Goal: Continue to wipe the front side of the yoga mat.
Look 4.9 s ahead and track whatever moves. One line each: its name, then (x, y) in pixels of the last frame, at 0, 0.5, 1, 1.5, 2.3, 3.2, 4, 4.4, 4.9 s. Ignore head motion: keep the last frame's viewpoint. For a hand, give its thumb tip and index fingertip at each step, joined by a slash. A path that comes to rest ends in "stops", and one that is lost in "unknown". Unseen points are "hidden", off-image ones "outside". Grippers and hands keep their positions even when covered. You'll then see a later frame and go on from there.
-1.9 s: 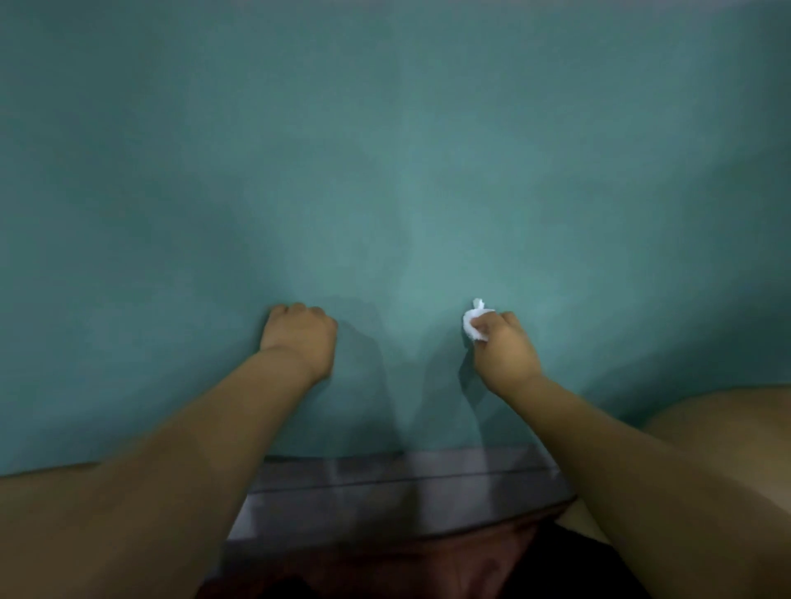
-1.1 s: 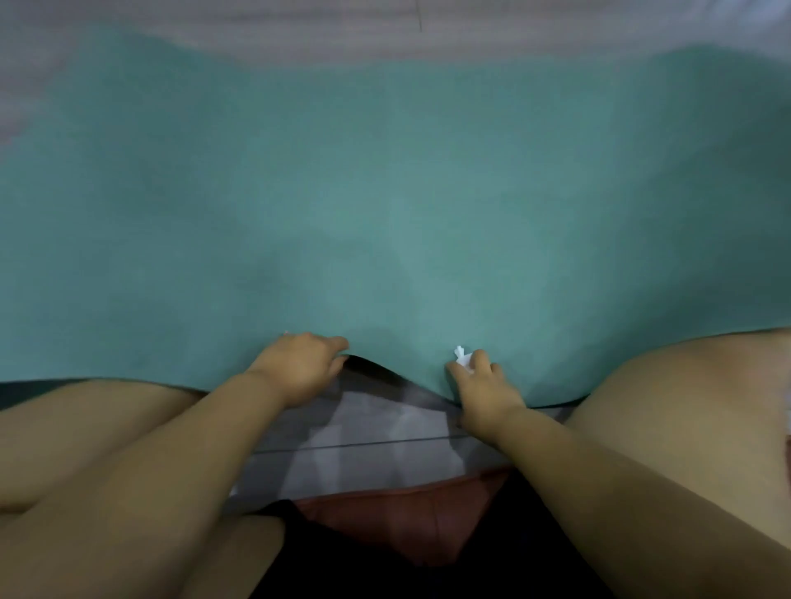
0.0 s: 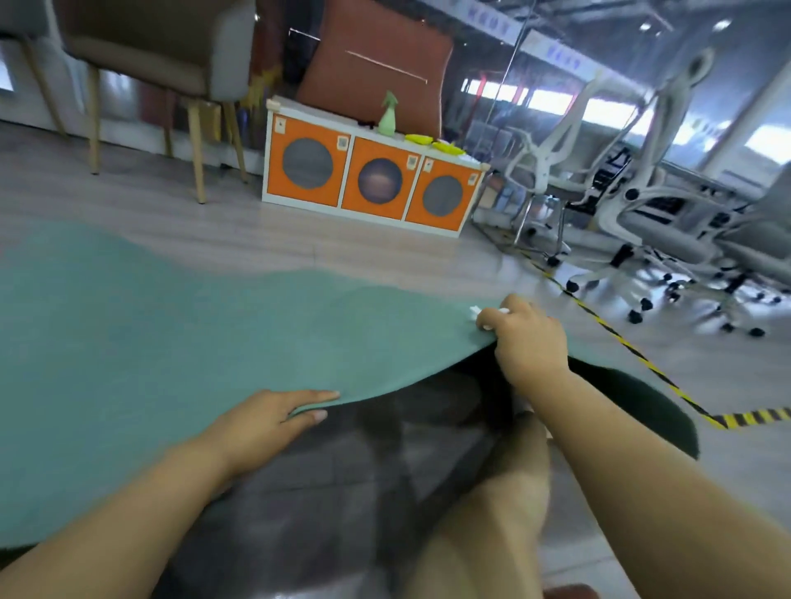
green yoga mat: (235, 340) (287, 380) stops
crumpled white wipe: (486, 316) (527, 429) (442, 418) (395, 383) (334, 388) (287, 403) (361, 421) (279, 488) (287, 523)
left hand: (333, 414)/(342, 400) (417, 493)/(395, 467) (300, 457)/(293, 445) (268, 427)/(263, 403) (266, 443)/(253, 405) (266, 442)/(255, 405) (241, 502)/(238, 443) (240, 501)/(235, 443) (225, 522)/(224, 467)
right hand: (500, 340)/(482, 338) (537, 428)/(517, 426) (451, 422)/(437, 412) (398, 386)/(402, 389) (332, 391)/(329, 399) (284, 407)/(284, 417) (355, 424)/(359, 432) (278, 488)/(281, 495) (280, 531)/(288, 535)

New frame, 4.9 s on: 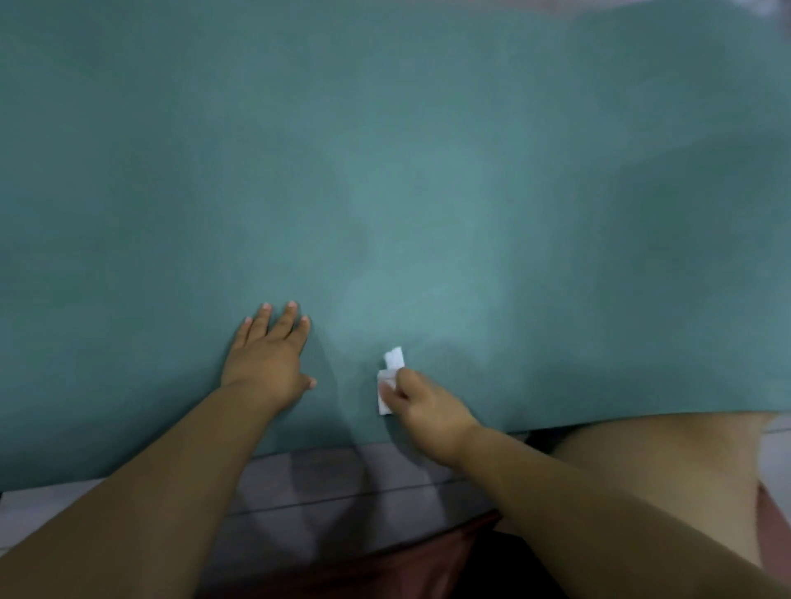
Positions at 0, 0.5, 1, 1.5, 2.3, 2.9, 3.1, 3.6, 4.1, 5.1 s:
crumpled white wipe: (389, 378) (398, 408) (427, 408) (364, 373) (314, 363) (324, 294) (417, 219) (435, 190) (365, 188) (253, 186)
left hand: (318, 371)/(305, 306) (310, 389)/(303, 328) (294, 422)/(301, 352) (258, 418)/(258, 345) (246, 374)/(249, 340) (243, 339)/(231, 269) (243, 337)/(232, 263) (242, 311)/(234, 270) (229, 298)/(226, 270) (237, 287)/(200, 226)
right hand: (384, 390)/(391, 388) (397, 424)/(390, 409) (420, 429)/(416, 407) (363, 401)/(357, 383) (323, 363)/(317, 366) (319, 310)/(314, 314) (405, 234)/(404, 216) (420, 216)/(419, 210) (361, 212)/(350, 191) (251, 205)/(246, 201)

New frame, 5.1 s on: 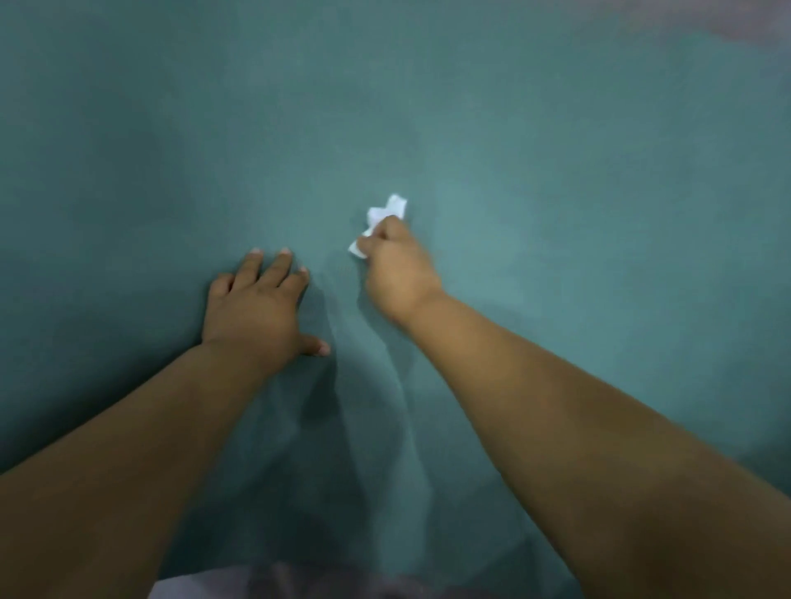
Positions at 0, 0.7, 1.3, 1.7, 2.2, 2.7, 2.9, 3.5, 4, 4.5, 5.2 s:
green yoga mat: (519, 235) (519, 235) (519, 235) (519, 235) (665, 292) (726, 288) (779, 253) (726, 128) (781, 242) (722, 283) (722, 283)
crumpled white wipe: (378, 222) (342, 382) (370, 505) (434, 534) (516, 524) (611, 544) outside hidden outside outside (725, 231)
left hand: (336, 342)/(309, 259) (305, 388)/(305, 300) (275, 501)/(291, 402) (271, 549)/(293, 452) (305, 525)/(290, 501) (307, 553)/(274, 519) (322, 584)/(299, 517) outside outside (577, 517)/(558, 457) (473, 322)/(461, 278)
right hand: (372, 245)/(365, 237) (348, 405)/(359, 429) (365, 524)/(366, 560) (442, 590)/(417, 545) (487, 590)/(496, 501) (648, 577)/(614, 516) outside/(785, 484) unknown

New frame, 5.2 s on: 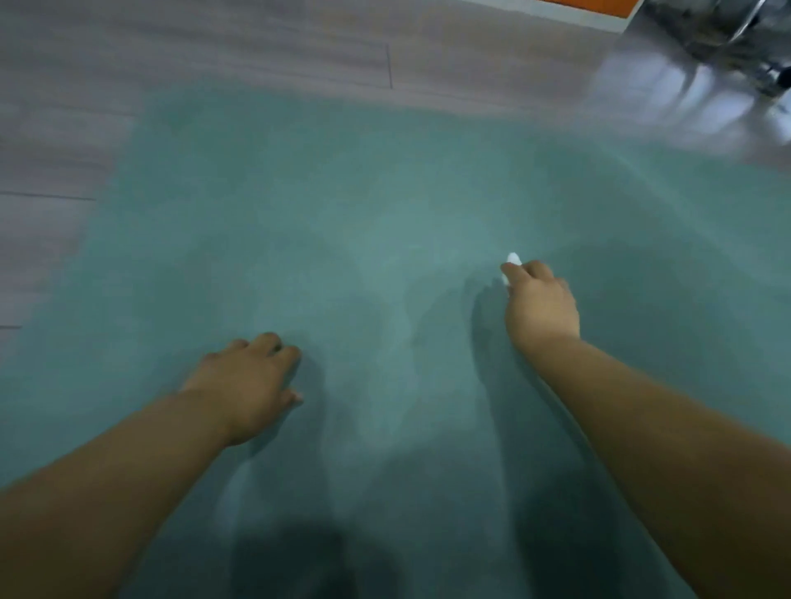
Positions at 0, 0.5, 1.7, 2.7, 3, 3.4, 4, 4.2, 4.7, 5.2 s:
crumpled white wipe: (510, 267) (377, 283) (360, 381) (385, 439) (543, 421) (417, 499) (516, 525) (553, 547) (530, 533) (453, 461)
left hand: (309, 384)/(301, 344) (301, 373)/(286, 348) (310, 408)/(295, 350) (303, 517)/(289, 432) (294, 532)/(287, 447) (286, 558)/(285, 465) outside/(284, 508) outside/(286, 511) outside/(271, 538) outside/(209, 522)
right hand: (520, 290)/(511, 257) (381, 322)/(367, 313) (347, 405)/(352, 387) (387, 489)/(380, 461) (536, 457)/(525, 438) (414, 525)/(407, 505) (505, 555)/(501, 517) (524, 576)/(512, 547) (510, 550)/(512, 518) (437, 486)/(426, 471)

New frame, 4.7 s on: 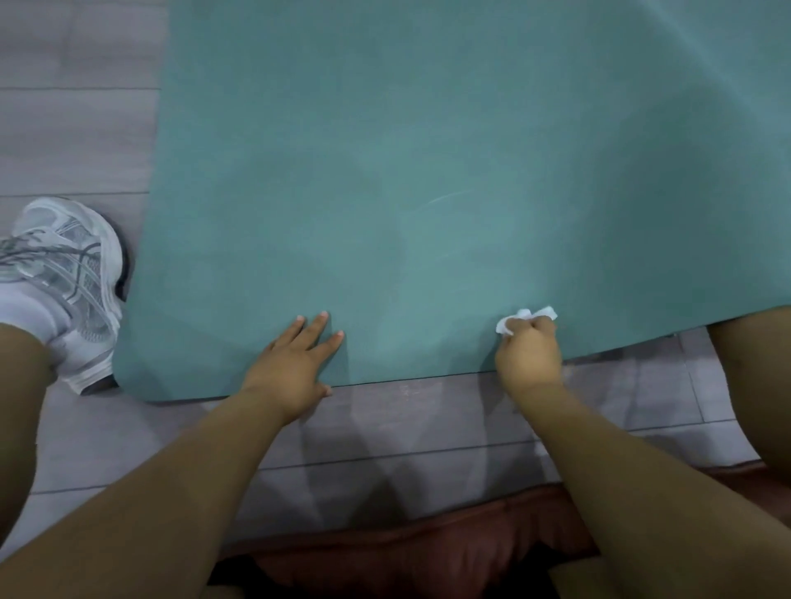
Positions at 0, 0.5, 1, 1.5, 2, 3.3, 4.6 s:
crumpled white wipe: (525, 319) (468, 274) (435, 253) (399, 236) (352, 243) (463, 135) (330, 246)
left hand: (334, 384)/(341, 323) (298, 362)/(299, 314) (276, 324)/(282, 301) (248, 289)/(267, 273) (250, 253)/(262, 241) (235, 211)/(234, 193) (247, 287)/(236, 250)
right hand: (510, 329)/(513, 313) (457, 291)/(448, 284) (430, 273)/(422, 261) (400, 254)/(394, 246) (350, 251)/(361, 255) (460, 152)/(464, 138) (336, 270)/(329, 249)

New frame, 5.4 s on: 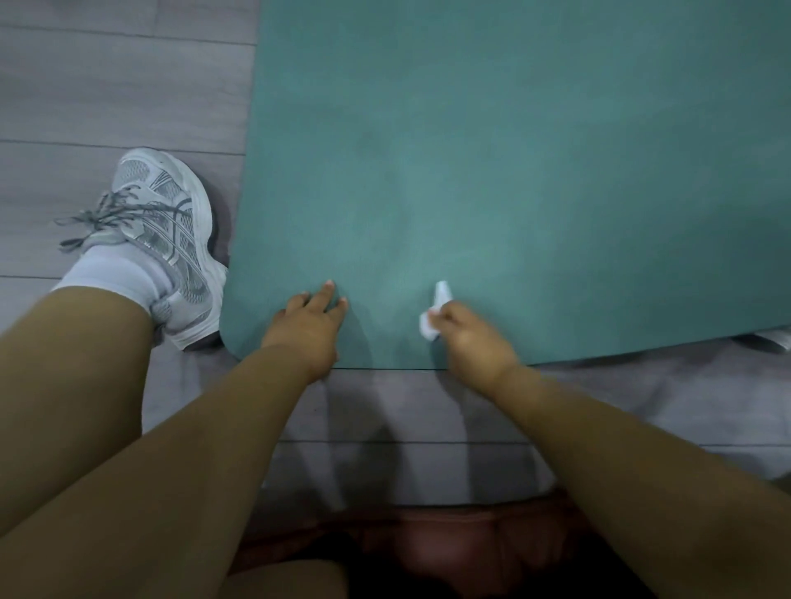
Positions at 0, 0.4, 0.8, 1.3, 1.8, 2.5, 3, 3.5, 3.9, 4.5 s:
green yoga mat: (649, 154) (649, 154) (649, 154) (731, 160) (779, 178) (654, 194) stops
crumpled white wipe: (435, 310) (466, 341) (523, 329) (563, 298) (630, 355) (484, 317) (466, 162) (360, 209) (422, 150) (376, 153)
left hand: (337, 351)/(341, 291) (357, 370)/(347, 301) (349, 345)/(371, 318) (369, 348)/(382, 324) (444, 416)/(458, 398) (359, 336)/(358, 320) (316, 246)/(309, 218) (311, 249)/(297, 210) (312, 250)/(298, 208) (304, 250)/(300, 200)
right hand: (428, 334)/(422, 326) (481, 373)/(459, 354) (519, 372)/(497, 318) (574, 329)/(558, 312) (648, 389)/(627, 369) (486, 317)/(505, 315) (471, 161)/(472, 141) (372, 219)/(353, 184) (420, 158)/(422, 152) (379, 163)/(385, 148)

